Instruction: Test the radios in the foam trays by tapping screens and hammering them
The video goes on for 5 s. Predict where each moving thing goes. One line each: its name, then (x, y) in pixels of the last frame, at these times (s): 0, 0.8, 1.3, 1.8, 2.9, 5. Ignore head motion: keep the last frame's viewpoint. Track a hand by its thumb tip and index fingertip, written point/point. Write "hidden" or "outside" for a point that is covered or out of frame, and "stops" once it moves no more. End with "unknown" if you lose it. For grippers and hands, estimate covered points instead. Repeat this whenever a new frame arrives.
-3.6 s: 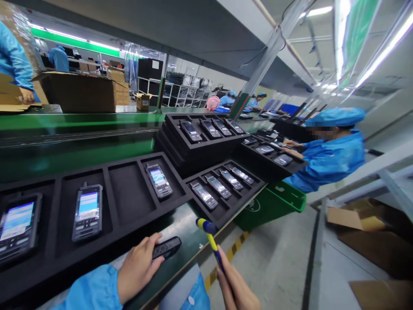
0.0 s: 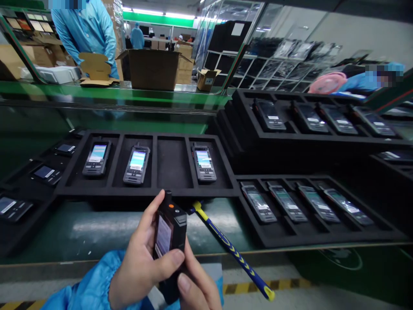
black handheld radio with orange button: (170, 245) (172, 249) (174, 246) (174, 247) (178, 237) hidden
left hand: (181, 247)/(159, 190) (183, 255)/(159, 194) (184, 245)/(159, 190) (182, 249)/(154, 194) (166, 240)/(180, 232) (168, 230)/(183, 227)
right hand: (183, 275)/(181, 233) (182, 285)/(181, 239) (192, 282)/(183, 233) (187, 276)/(180, 231) (191, 239)/(183, 224) unknown

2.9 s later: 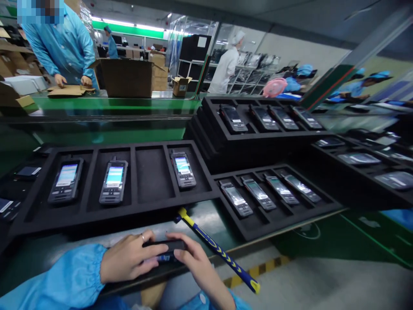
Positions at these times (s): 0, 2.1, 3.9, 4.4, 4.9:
blue and yellow mallet: (216, 248) hidden hidden hidden (203, 266)
black handheld radio with orange button: (164, 252) hidden (162, 240) (163, 238) (168, 245)
left hand: (152, 259)/(166, 246) (155, 246)/(170, 239) (155, 245)/(170, 239) (155, 245)/(170, 238) (154, 248)/(166, 236)

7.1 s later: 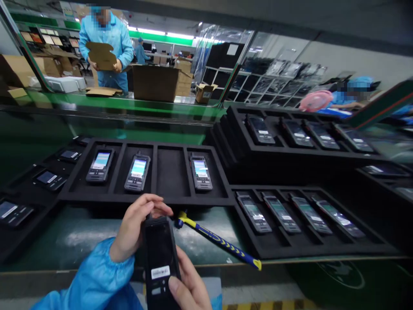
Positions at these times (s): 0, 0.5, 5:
black handheld radio with orange button: (161, 263) (166, 171) (170, 175)
black handheld radio with orange button: (201, 172) (201, 172) (135, 232)
left hand: (151, 202)/(158, 201) (144, 194)/(148, 188) (138, 223)/(107, 195)
right hand: (174, 277)/(168, 242) (175, 174)/(176, 164) unknown

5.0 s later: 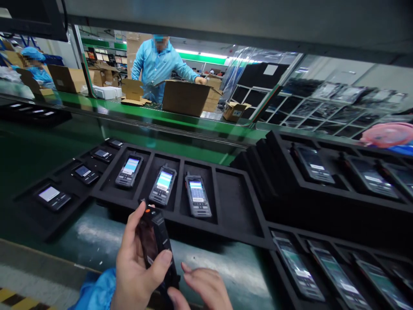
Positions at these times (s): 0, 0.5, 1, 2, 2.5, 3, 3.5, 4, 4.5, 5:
black handheld radio with orange button: (157, 251) (157, 253) (159, 252) (169, 257) (172, 261) (176, 254) (220, 224) (247, 205) stops
left hand: (164, 244)/(135, 204) (163, 241)/(138, 206) (165, 237)/(148, 202) (176, 270)/(155, 204) (176, 278)/(167, 209) (178, 259)/(165, 206) (128, 186)/(130, 173) (131, 185)/(133, 177) (131, 184)/(134, 176) (128, 187)/(132, 180)

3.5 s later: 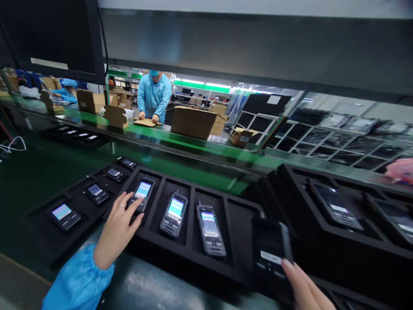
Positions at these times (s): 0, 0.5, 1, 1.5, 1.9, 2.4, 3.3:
black handheld radio with orange button: (236, 268) (263, 246) stops
left hand: (140, 213)/(142, 199) (142, 212)/(144, 202) (142, 210)/(145, 202) (139, 213)/(143, 206) (142, 213)/(142, 203) (150, 202)/(145, 184) (151, 203)/(145, 188)

